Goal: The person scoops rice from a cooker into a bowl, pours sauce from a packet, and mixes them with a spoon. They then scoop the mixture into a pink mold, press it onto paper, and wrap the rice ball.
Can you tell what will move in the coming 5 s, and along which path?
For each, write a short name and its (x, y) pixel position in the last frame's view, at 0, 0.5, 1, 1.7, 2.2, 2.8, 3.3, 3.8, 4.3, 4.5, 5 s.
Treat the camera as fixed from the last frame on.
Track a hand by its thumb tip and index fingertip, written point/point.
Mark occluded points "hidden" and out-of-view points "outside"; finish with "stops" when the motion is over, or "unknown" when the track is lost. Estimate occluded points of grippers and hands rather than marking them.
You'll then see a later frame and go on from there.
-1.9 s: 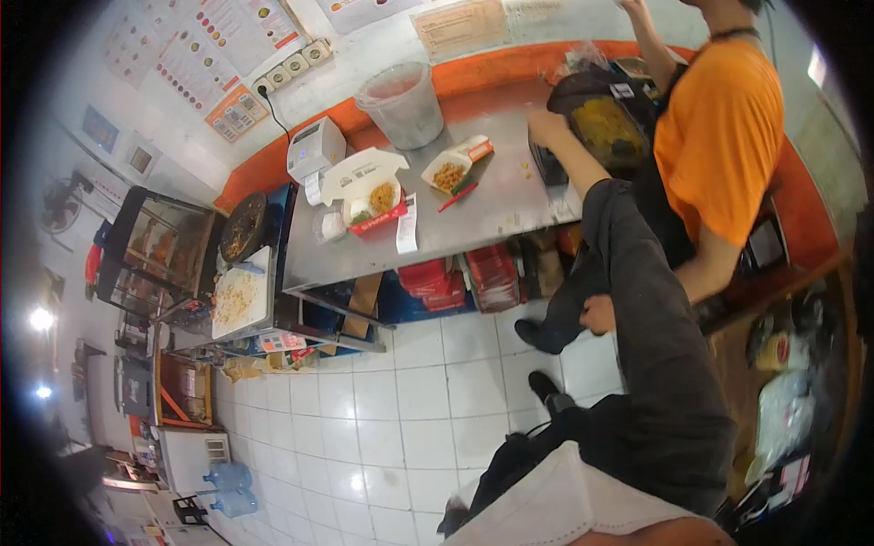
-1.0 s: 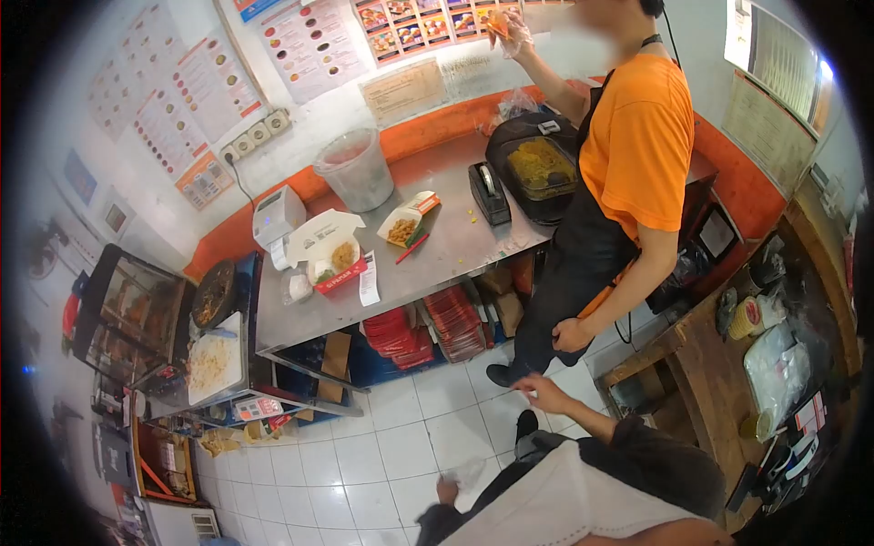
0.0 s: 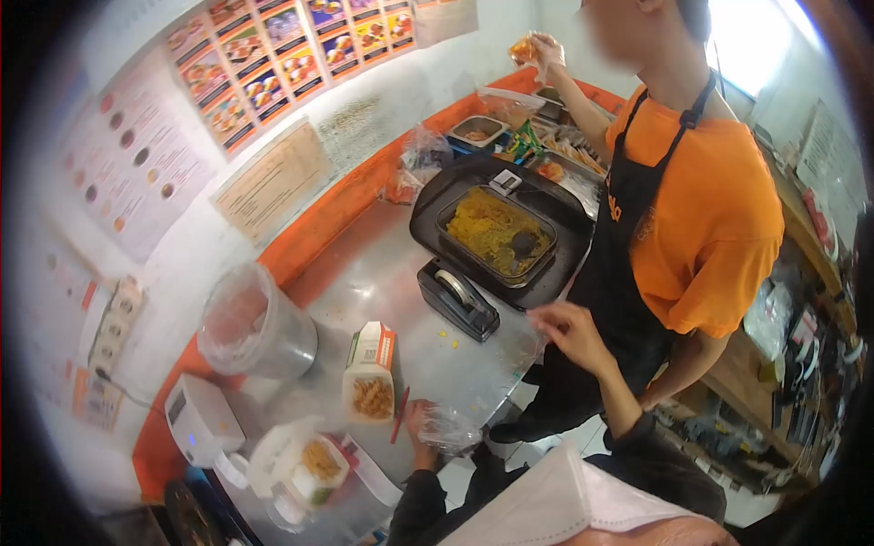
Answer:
small clear plastic bag: (448, 430) (459, 405) (465, 383) (458, 390) (480, 397) (756, 475) (761, 437) (780, 390) (758, 383) stops
left hand: (441, 408)/(435, 403) (447, 377)/(441, 364) (453, 380)/(448, 367) (442, 376)/(442, 365) (471, 384)/(467, 375) (751, 465)/(756, 461) (756, 425)/(758, 420) (775, 369)/(780, 358) (755, 368)/(752, 367) stops
right hand: (542, 319)/(533, 308) (454, 175)/(449, 168) (410, 178)/(400, 168) (387, 233)/(380, 230) (490, 416)/(495, 385) (752, 482)/(761, 478) (765, 448)/(770, 441) (782, 395)/(787, 391) (781, 373)/(785, 357) (779, 367)/(787, 345) (775, 374)/(780, 347)

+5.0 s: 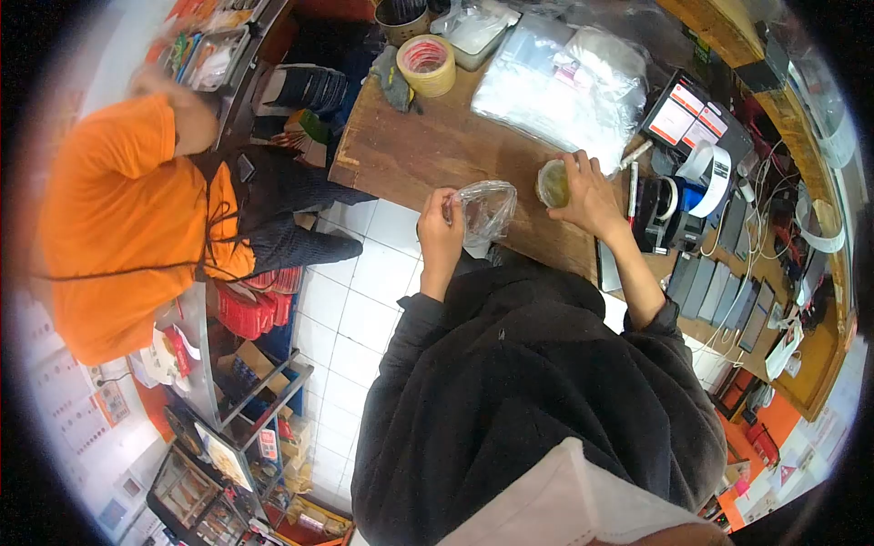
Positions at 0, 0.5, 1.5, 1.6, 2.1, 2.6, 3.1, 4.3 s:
small clear plastic bag: (486, 213) (495, 220) (462, 220) (464, 219) (486, 209) (485, 206) (490, 220) (475, 179)
sealed cup of green drink: (554, 184) (514, 195) (472, 216) (473, 216) (487, 210) (482, 208) (485, 199) (485, 199)
left hand: (456, 194)/(453, 192) (474, 194)/(471, 191) (439, 196)/(435, 192) (441, 195)/(437, 191) (465, 180)/(463, 175) (486, 216)/(490, 203) (488, 252)/(491, 243) (456, 180)/(458, 165)
right hand: (559, 206)/(565, 151) (527, 220)/(515, 153) (481, 241)/(467, 186) (478, 238)/(468, 182) (509, 193)/(510, 192) (514, 201)/(516, 212) (516, 241)/(513, 241) (486, 179)/(476, 163)

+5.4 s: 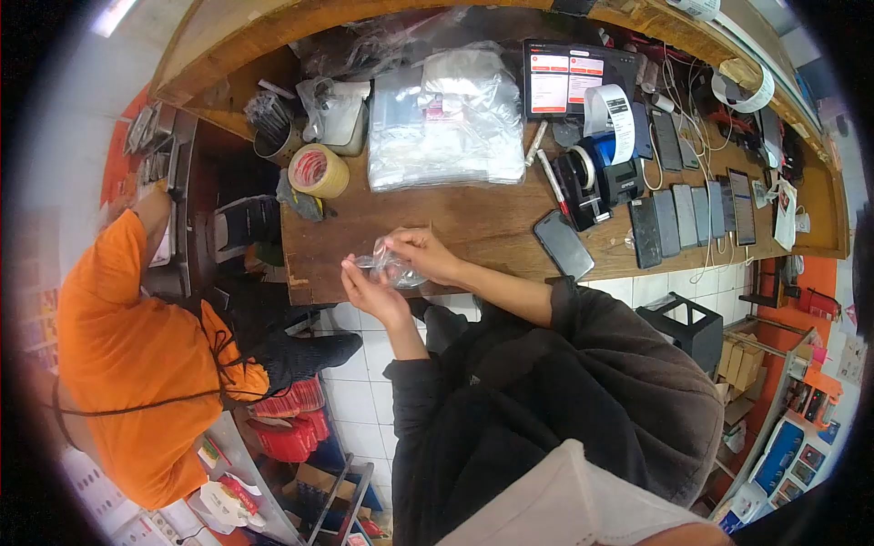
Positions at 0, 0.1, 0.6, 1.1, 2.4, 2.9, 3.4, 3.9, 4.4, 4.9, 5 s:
small clear plastic bag: (389, 265) (402, 258) (395, 270) (407, 261) (511, 204) stops
long printed receipt: (615, 120) (615, 120) (615, 120) (615, 120) (631, 166) (666, 223) (646, 231) (643, 254) (646, 150) (731, 43) (725, 47)
short printed receipt: hidden hidden hidden hidden hidden hidden hidden hidden (562, 134) (599, 192) (577, 215)
left hand: (356, 258)/(364, 254) (386, 255)/(387, 250) (392, 270)/(367, 257) (388, 266)/(385, 265) (485, 200)/(467, 187) (670, 193)/(682, 170) (660, 227)/(654, 216) (642, 231)/(637, 231) (567, 164)/(565, 171) (593, 214)/(587, 211) (570, 237)/(564, 237)
right hand: (389, 236)/(379, 245) (390, 223)/(379, 233) (386, 274)/(385, 275) (411, 274)/(410, 269) (652, 178)/(652, 165) (661, 200)/(649, 181) (662, 231)/(653, 215) (646, 207)/(649, 194) (701, 160)/(695, 133) (735, 32)/(738, 1) (732, 43)/(732, 15)

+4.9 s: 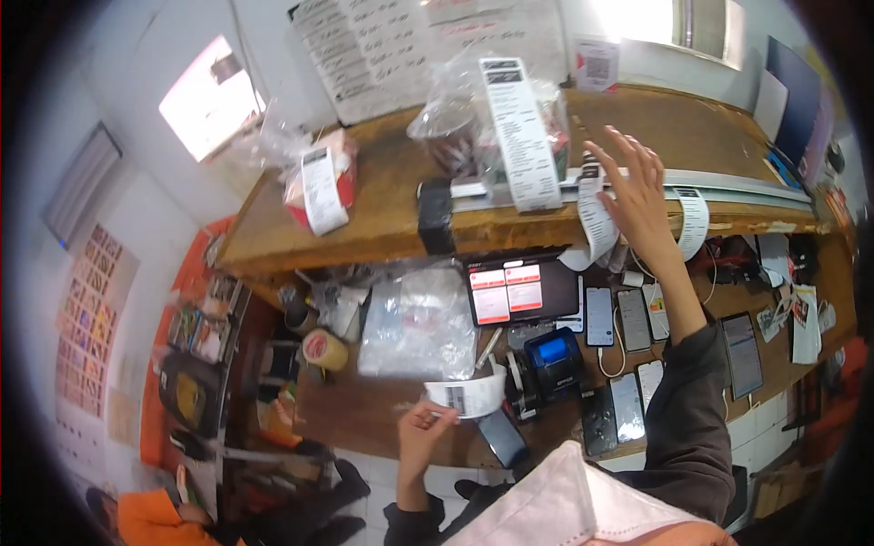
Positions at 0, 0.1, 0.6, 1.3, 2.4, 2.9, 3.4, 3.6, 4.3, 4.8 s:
short printed receipt: (464, 397) (436, 413) outside outside hidden hidden hidden hidden hidden hidden
left hand: (454, 414)/(450, 411) (425, 428)/(421, 428) outside unknown
right hand: (607, 189)/(589, 150) (609, 205)/(594, 172) (566, 201)/(563, 178) (283, 530)/(274, 523) unknown

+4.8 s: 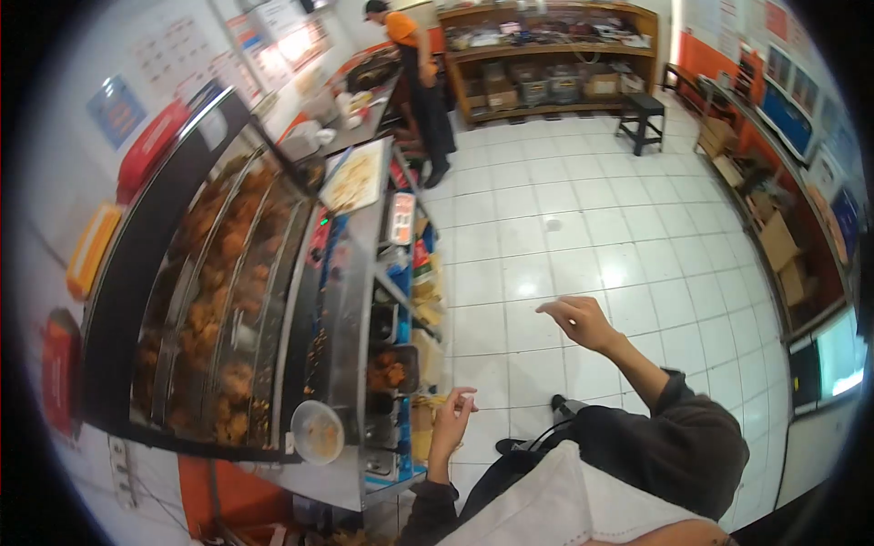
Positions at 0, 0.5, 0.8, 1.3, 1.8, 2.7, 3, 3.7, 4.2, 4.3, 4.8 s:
orange sauce packet: hidden hidden hidden hidden hidden (811, 180) (816, 176) (775, 141) (742, 120) (718, 109) (634, 100)
left hand: (472, 397)/(474, 390) (720, 318)/(721, 316) (765, 299)/(767, 300) (809, 212)/(809, 216) (783, 182)/(783, 185) (774, 154)/(774, 157) (766, 149)/(765, 152) (710, 134)/(709, 135) (690, 116)/(690, 117) (677, 114)/(676, 114) (670, 196)/(670, 202)
right hand: (551, 312)/(544, 310) (775, 351)/(776, 344) (812, 330)/(811, 326) (826, 324)/(828, 319) (815, 216)/(814, 214) (812, 180)/(814, 183) (819, 174)/(820, 177) (791, 146)/(794, 149) (744, 116)/(745, 118) (721, 105)/(721, 107) (634, 98)/(634, 99)

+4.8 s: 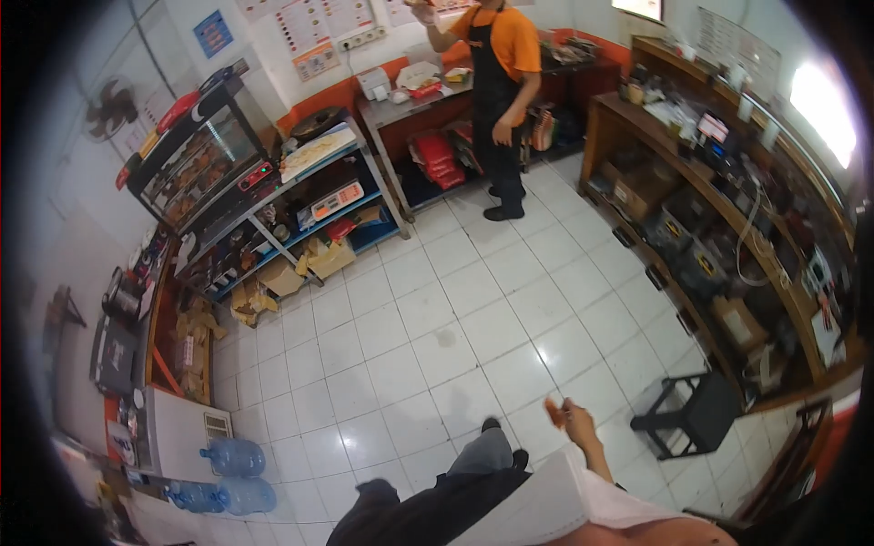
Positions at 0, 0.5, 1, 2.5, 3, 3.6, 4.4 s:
orange sauce packet: (554, 411) hidden hidden (544, 41) hidden hidden hidden
left hand: (399, 475)/(397, 475) (455, 355)/(452, 357) (482, 237)/(482, 238) (517, 162)/(516, 167) (526, 181)/(525, 187) (502, 229)/(504, 235) (360, 338)/(364, 341)
right hand: (559, 409)/(565, 409) (590, 327)/(594, 335) (605, 244)/(610, 255) (550, 41)/(550, 40) (530, 150)/(528, 153) (482, 180)/(470, 186) (331, 255)/(328, 260)

